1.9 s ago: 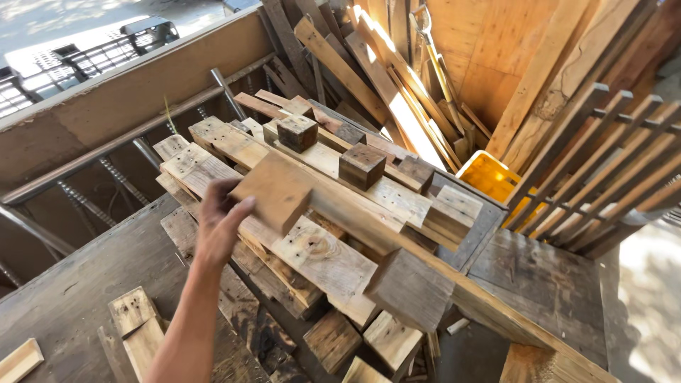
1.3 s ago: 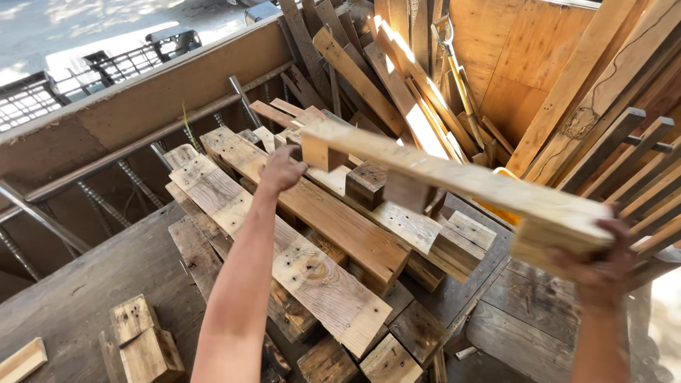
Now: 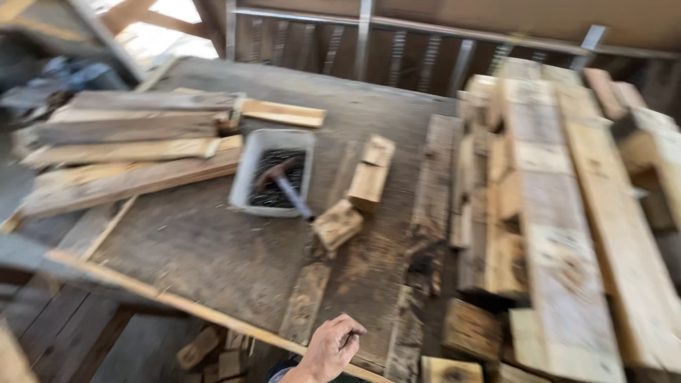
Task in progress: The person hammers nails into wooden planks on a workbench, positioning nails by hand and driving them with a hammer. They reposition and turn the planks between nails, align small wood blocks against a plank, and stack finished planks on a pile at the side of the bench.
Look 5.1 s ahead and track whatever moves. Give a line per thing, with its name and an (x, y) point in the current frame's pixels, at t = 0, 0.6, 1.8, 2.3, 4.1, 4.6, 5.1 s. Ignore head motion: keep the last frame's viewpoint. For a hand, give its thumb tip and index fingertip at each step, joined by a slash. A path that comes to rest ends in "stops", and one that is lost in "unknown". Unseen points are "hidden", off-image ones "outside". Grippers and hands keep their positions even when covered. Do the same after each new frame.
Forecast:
yellowish plank with a knot and nail holes: (122, 152) (122, 152) (122, 152) (122, 152) (126, 138) (130, 175) (137, 161)
narrow pinkish-brown plank: (133, 186) (133, 186) (148, 208) (173, 207) (201, 211) stops
left hand: (356, 336)/(361, 333) (237, 260)/(232, 243) (182, 237)/(179, 201) (207, 233)/(189, 191) (180, 140)/(174, 137) (199, 166)/(197, 157) (208, 172)/(206, 155)

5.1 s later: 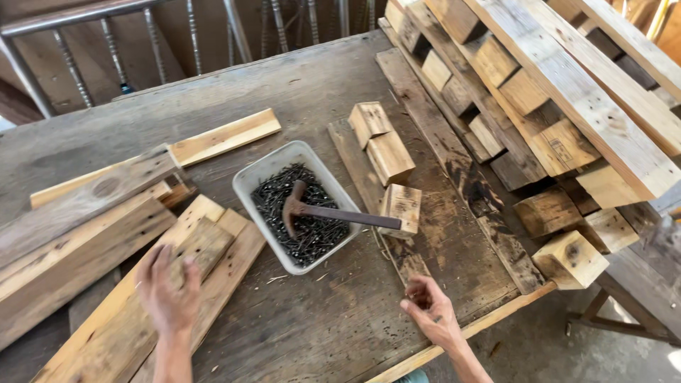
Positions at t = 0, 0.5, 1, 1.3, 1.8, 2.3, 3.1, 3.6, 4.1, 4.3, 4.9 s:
yellowish plank with a knot and nail holes: (133, 314) (110, 351) stops
pale wood block with nail holes: (370, 122) (370, 122) (370, 122) (370, 122) (375, 143) (477, 220) (284, 340) (281, 344) (287, 337) (290, 334) (297, 343)
smooth light wood block: (389, 157) (389, 157) (389, 157) (389, 157) (402, 177) (502, 280) (338, 314) (339, 321) (343, 313) (343, 312) (349, 329)
dark stained wood block: (401, 210) (396, 207) (409, 193) (411, 191) (430, 214) (539, 331) (388, 294) (388, 298) (390, 291) (391, 289) (414, 280)
left hand: (193, 257)/(173, 242) (335, 184)/(322, 167) (337, 152)/(316, 146) (340, 117)/(309, 112) (359, 146)/(334, 135) (443, 241)/(413, 225) (302, 351)/(250, 340) (318, 361)/(306, 305) (323, 355)/(309, 299) (323, 358)/(297, 290) (331, 364)/(314, 312)
right hand: (399, 302)/(407, 278) (359, 237)/(389, 204) (382, 227)/(410, 186) (369, 222)/(420, 179) (405, 237)/(437, 202) (514, 351)/(550, 313) (412, 313)/(384, 273) (400, 322)/(379, 277) (403, 316)/(379, 272) (399, 319)/(381, 266) (429, 308)/(419, 257)

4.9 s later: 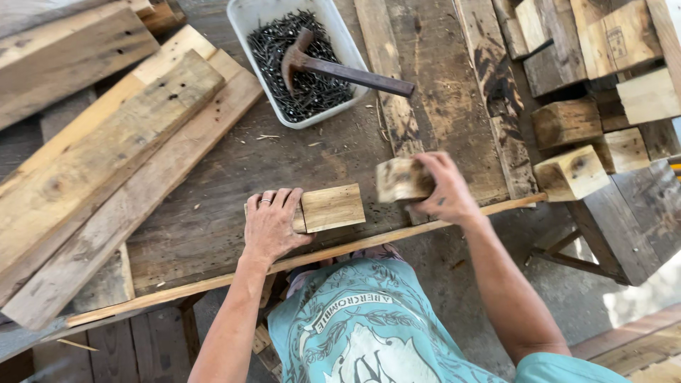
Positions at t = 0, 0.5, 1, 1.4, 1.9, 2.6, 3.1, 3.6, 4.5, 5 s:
pale wood block with nail holes: (279, 216) (313, 230) (291, 231) (271, 231) (242, 236) (252, 233) (265, 230) (257, 227) (267, 228) (256, 213)
smooth light wood block: (332, 207) (383, 218) (396, 213) stops
dark stained wood block: (404, 180) (467, 188) (477, 188) (468, 186) (455, 167) (458, 181) (479, 182) (482, 182) (488, 182) (494, 185)
left hand: (309, 241)/(300, 191) (348, 253)/(339, 205) (307, 264)/(297, 195) (256, 264)/(254, 209) (237, 267)/(221, 213) (240, 261)/(230, 205) (235, 257)/(243, 200) (234, 236)/(206, 194) (284, 246)/(223, 209) (255, 249)/(229, 198)
right hand: (412, 208)/(415, 157) (483, 212)/(473, 168) (501, 190)/(481, 138) (511, 182)/(497, 143) (453, 190)/(467, 160) (461, 198)/(462, 153) (495, 203)/(472, 153) unknown

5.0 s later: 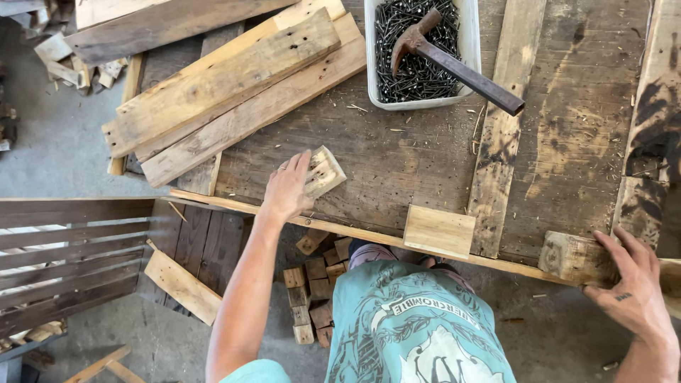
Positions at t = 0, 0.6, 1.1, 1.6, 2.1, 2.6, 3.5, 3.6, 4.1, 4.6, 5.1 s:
yellowish plank with a knot and nail holes: (221, 82) (221, 82) (220, 89) (191, 106) (342, 219) (402, 229) (470, 242) (470, 242) (463, 239) (417, 239) (439, 240)
pale wood block with nail holes: (319, 173) (310, 207) (310, 207) (310, 207) hidden hidden hidden hidden hidden hidden hidden
dark stained wood block: (580, 259) (595, 262) (595, 262) (595, 262) (595, 262) hidden hidden hidden hidden hidden hidden
left hand: (310, 205)/(308, 152) (299, 227)/(306, 169) (261, 113)/(219, 58) (237, 134)/(224, 75) (323, 259)/(341, 215) (389, 263)/(413, 227) (293, 220)/(271, 209) (291, 218)/(273, 208) (289, 221)/(279, 213) (262, 219)/(246, 213) (396, 107)/(399, 96)
right hand: (586, 290)/(600, 233) (599, 285)/(650, 238) (493, 138)/(517, 101) (533, 122)/(562, 92) (661, 297)/(667, 280) (571, 286)/(592, 273) (617, 291)/(643, 286) (621, 289)/(649, 281) (621, 296)/(644, 293) (580, 305)/(614, 302) (489, 139)/(519, 104)

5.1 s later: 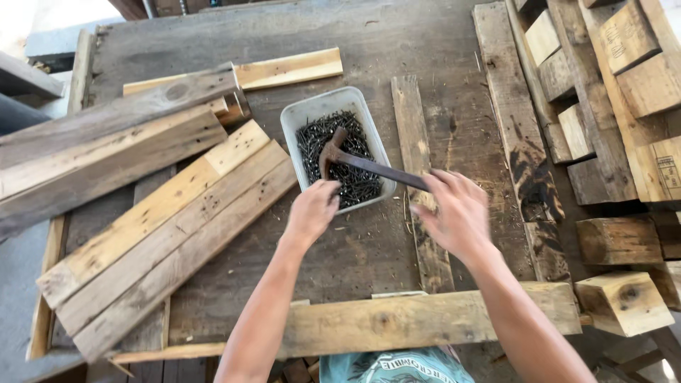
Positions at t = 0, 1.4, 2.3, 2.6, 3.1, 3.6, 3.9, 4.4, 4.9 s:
rusty claw hammer: (378, 170) (626, 371) outside outside outside outside outside outside outside
small dark nail: hidden hidden (538, 307) (560, 323) (552, 328) (571, 330) stops
left hand: (334, 198)/(334, 188) (286, 154)/(285, 152) (476, 277)/(470, 272) (489, 287)/(486, 279) (487, 295)/(493, 287) (461, 321)/(448, 249) (427, 304)/(428, 244) (416, 301)/(421, 240) (415, 301)/(420, 237)
right hand: (419, 210)/(431, 179) (542, 373)/(554, 359) outside outside/(559, 382) outside/(615, 382) (551, 374)/(558, 363) (534, 376)/(535, 369) (529, 382)/(531, 368) (513, 375)/(511, 360)

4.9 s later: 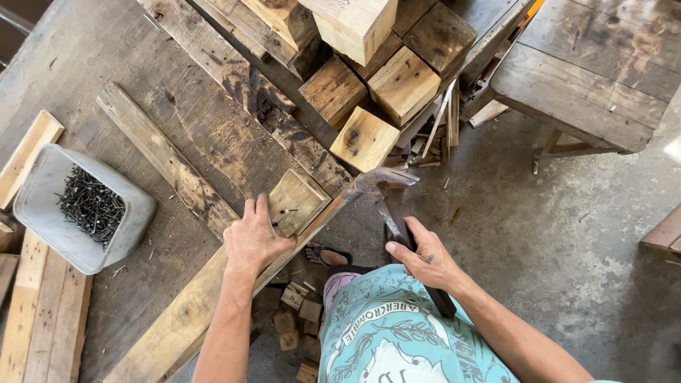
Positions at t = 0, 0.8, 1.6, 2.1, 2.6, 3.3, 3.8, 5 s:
rusty claw hammer: (402, 234) (380, 229) (400, 215) (401, 215) (408, 212) (509, 202) (456, 140) (568, 120)
left hand: (292, 246)/(260, 193) (293, 244)/(259, 196) (306, 235)/(275, 192) (310, 235)/(277, 196) (309, 236)/(278, 195) (335, 213)/(300, 171) (342, 207)/(303, 166) (343, 199)/(309, 157)
right hand: (389, 245)/(393, 232) (366, 236)/(371, 225) (386, 227)/(389, 216) (389, 227)/(392, 217) (400, 237)/(405, 214) (473, 205)/(447, 179) (444, 177)/(452, 160) (493, 170)/(501, 154)

